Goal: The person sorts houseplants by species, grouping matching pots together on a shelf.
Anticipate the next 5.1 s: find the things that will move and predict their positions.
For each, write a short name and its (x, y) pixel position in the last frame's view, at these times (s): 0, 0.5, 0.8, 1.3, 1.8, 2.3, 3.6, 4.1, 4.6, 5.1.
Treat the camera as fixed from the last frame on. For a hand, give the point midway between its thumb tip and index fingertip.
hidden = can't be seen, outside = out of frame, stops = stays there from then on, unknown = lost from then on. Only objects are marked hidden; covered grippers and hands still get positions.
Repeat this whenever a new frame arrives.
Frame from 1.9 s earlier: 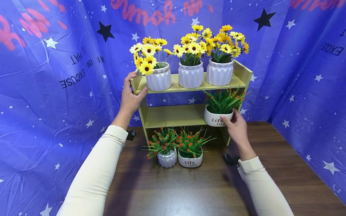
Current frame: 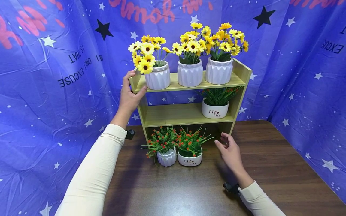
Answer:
orange-flowered plant in white oval Life pot: (190, 152) (190, 152) (190, 152) (189, 152) (192, 149) (196, 146) (189, 115) (187, 112) (186, 109) (186, 108)
right hand: (219, 137) (206, 148) (200, 151) (195, 152) (198, 149) (203, 145) (197, 113) (193, 108) (192, 104) (194, 104)

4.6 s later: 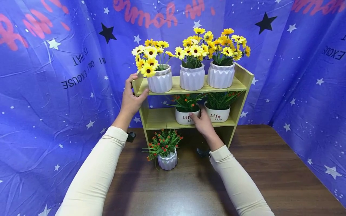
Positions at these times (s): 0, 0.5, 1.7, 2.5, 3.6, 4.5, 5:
orange-flowered plant in white ribbed pot: (167, 155) (167, 155) (167, 155) (166, 155) (166, 154) (168, 148) (167, 139)
right hand: (194, 107) (196, 108) (181, 147) (171, 155) (169, 154) (171, 148) (170, 139)

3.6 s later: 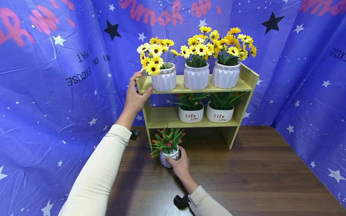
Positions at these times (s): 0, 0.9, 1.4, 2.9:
orange-flowered plant in white ribbed pot: (169, 153) (171, 147) (170, 138) (165, 114)
right hand: (171, 153) (173, 147) (173, 138) (167, 113)

